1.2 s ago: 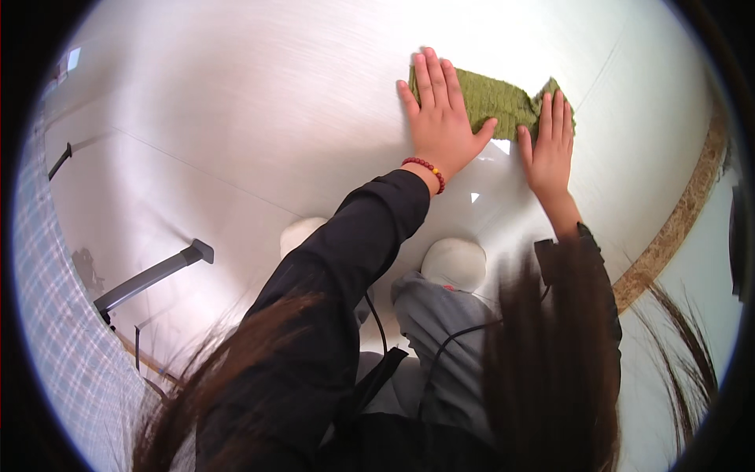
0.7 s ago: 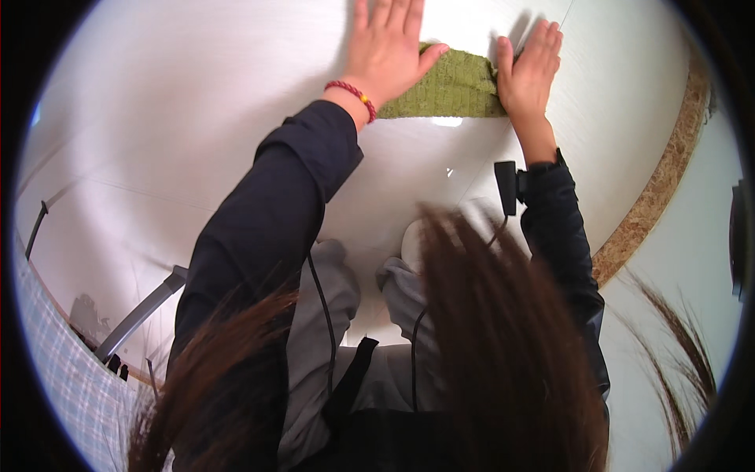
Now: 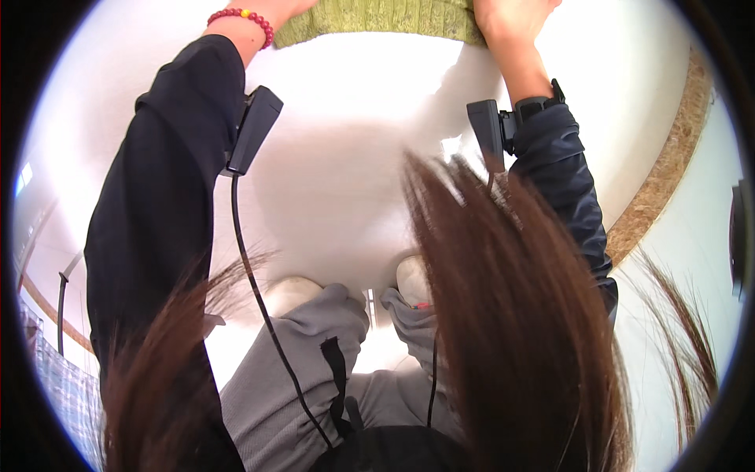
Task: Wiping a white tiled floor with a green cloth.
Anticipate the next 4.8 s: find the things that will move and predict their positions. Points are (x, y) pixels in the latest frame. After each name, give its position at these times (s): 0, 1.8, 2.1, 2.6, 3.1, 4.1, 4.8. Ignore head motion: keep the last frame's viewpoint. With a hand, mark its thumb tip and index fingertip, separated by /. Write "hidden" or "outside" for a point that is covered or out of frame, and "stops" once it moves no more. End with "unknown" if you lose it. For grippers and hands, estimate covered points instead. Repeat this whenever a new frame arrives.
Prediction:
green cleaning cloth: (377, 12) (396, 162) (372, 99) (361, 108) (365, 112) (370, 117) (368, 109)
left hand: outside (359, 191)/(406, 154) (338, 131)/(382, 75) (341, 140)/(367, 95) (341, 143)/(366, 102) (339, 150)/(362, 117) (339, 143)/(363, 108)
right hand: outside (412, 174)/(415, 123) (400, 128)/(364, 82) (391, 137)/(351, 106) (392, 143)/(350, 108) (399, 141)/(357, 117) (400, 136)/(356, 108)

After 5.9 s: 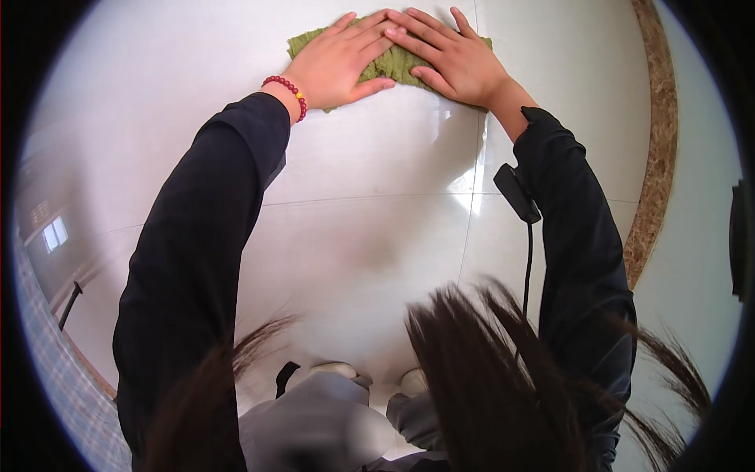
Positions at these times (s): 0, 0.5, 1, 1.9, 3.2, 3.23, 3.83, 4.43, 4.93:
green cleaning cloth: (390, 57) (391, 66) (386, 92) (377, 178) (499, 108) (505, 117) (483, 213) (371, 68) (267, 106)
left hand: (387, 81)/(394, 33) (389, 92)/(391, 30) (377, 136)/(390, 74) (362, 202)/(384, 158) (503, 132)/(515, 85) (511, 145)/(524, 102) (477, 237)/(500, 202) (359, 84)/(383, 34) (270, 108)/(245, 76)
right hand: (412, 72)/(386, 31) (411, 73)/(394, 22) (405, 97)/(393, 45) (392, 191)/(386, 156) (520, 118)/(508, 90) (526, 132)/(517, 107) (489, 231)/(489, 208) (385, 75)/(382, 33) (279, 103)/(256, 74)

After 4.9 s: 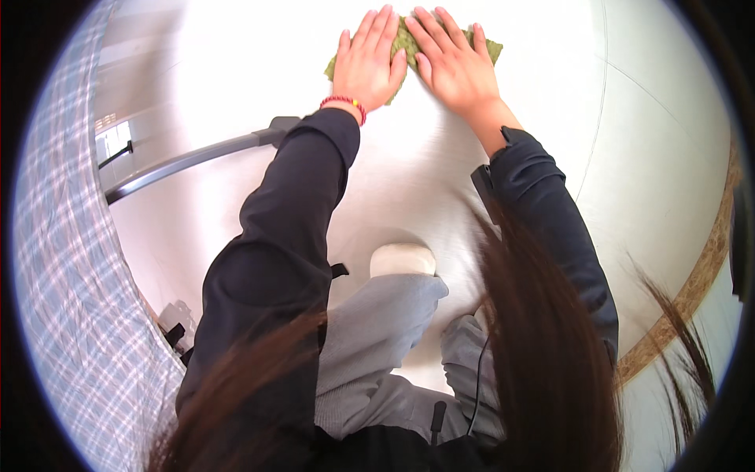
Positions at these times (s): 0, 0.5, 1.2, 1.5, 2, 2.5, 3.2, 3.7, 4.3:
green cleaning cloth: (408, 50) (385, 137) (564, 181) (567, 226) (447, 190) (436, 190) (484, 95) (486, 94) (482, 88)
left hand: (409, 53)/(396, 15) (378, 158)/(368, 114) (558, 208)/(583, 167) (556, 254)/(588, 226) (410, 201)/(450, 175) (406, 213)/(441, 177) (460, 124)/(489, 78) (458, 124)/(490, 76) unknown
right hand: (421, 51)/(409, 16) (398, 150)/(375, 118) (583, 194)/(582, 164) (574, 242)/(590, 216) (452, 219)/(457, 177) (456, 224)/(444, 184) (519, 115)/(492, 80) (519, 117)/(492, 81) (517, 106)/(491, 73)

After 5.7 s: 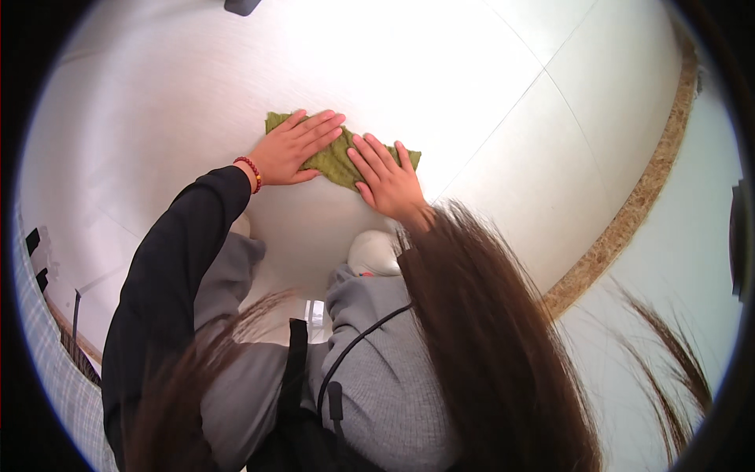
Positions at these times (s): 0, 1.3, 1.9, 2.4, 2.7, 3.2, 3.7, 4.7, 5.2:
green cleaning cloth: (342, 153) (429, 163) (413, 166) (411, 163) (399, 163) (385, 164) (411, 151) (463, 211) (378, 199)
left hand: (315, 172)/(341, 130) (407, 186)/(439, 164) (440, 182)/(436, 128) (441, 214)/(446, 152) (408, 217)/(438, 157) (381, 220)/(420, 167) (439, 147)/(411, 97) (466, 230)/(487, 199) (387, 218)/(402, 181)
right hand: (359, 184)/(349, 150) (434, 191)/(458, 164) (457, 194)/(479, 178) (478, 190)/(496, 187) (480, 190)/(501, 188) (490, 197)/(512, 194) (493, 200)/(506, 196) (510, 208)/(515, 203) (500, 208)/(514, 208)

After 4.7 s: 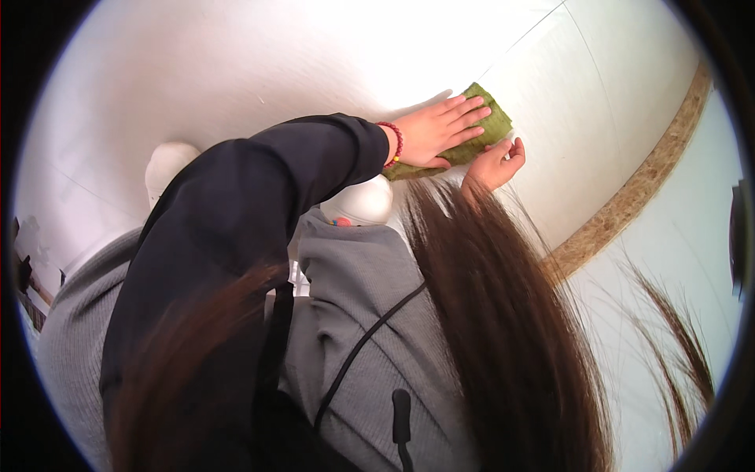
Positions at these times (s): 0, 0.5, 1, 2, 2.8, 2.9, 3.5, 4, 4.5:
green cleaning cloth: (448, 137) (334, 110) (335, 116) (300, 47) (271, 18) (256, 16) (181, 109) (184, 122) (167, 108)
left hand: (450, 163)/(481, 126) (344, 136)/(368, 88) (352, 130)/(366, 77) (309, 57)/(320, 9) (293, 0)/outside outside (157, 106)/(146, 146) (178, 117)/(166, 117) (167, 67)/(147, 58)
right hand: (510, 144)/(516, 140) (497, 143)/(513, 147) (448, 125)/(483, 110) (503, 69)/(537, 74) (399, 151)/(429, 142) stops

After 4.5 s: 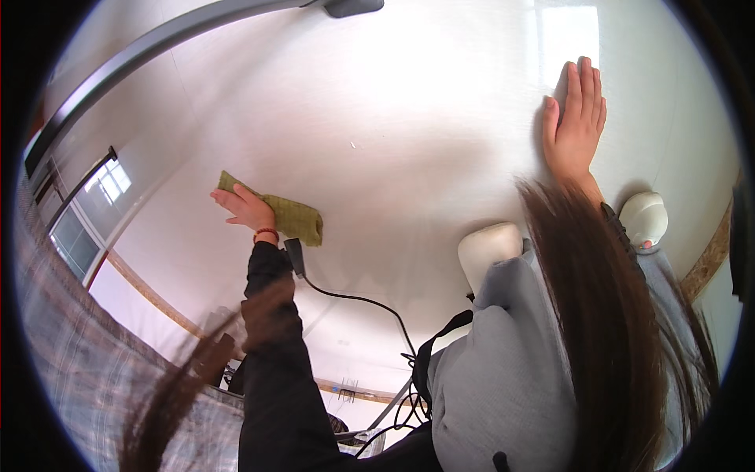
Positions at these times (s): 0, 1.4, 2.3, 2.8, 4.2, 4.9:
green cleaning cloth: (270, 210) (398, 113) (506, 36) (540, 143) (320, 247) (351, 162)
left hand: (237, 183)/(215, 188) (403, 63)/(336, 61) (568, 45)/outside (585, 193)/(599, 168) (310, 229)/(282, 238) (358, 134)/(305, 151)

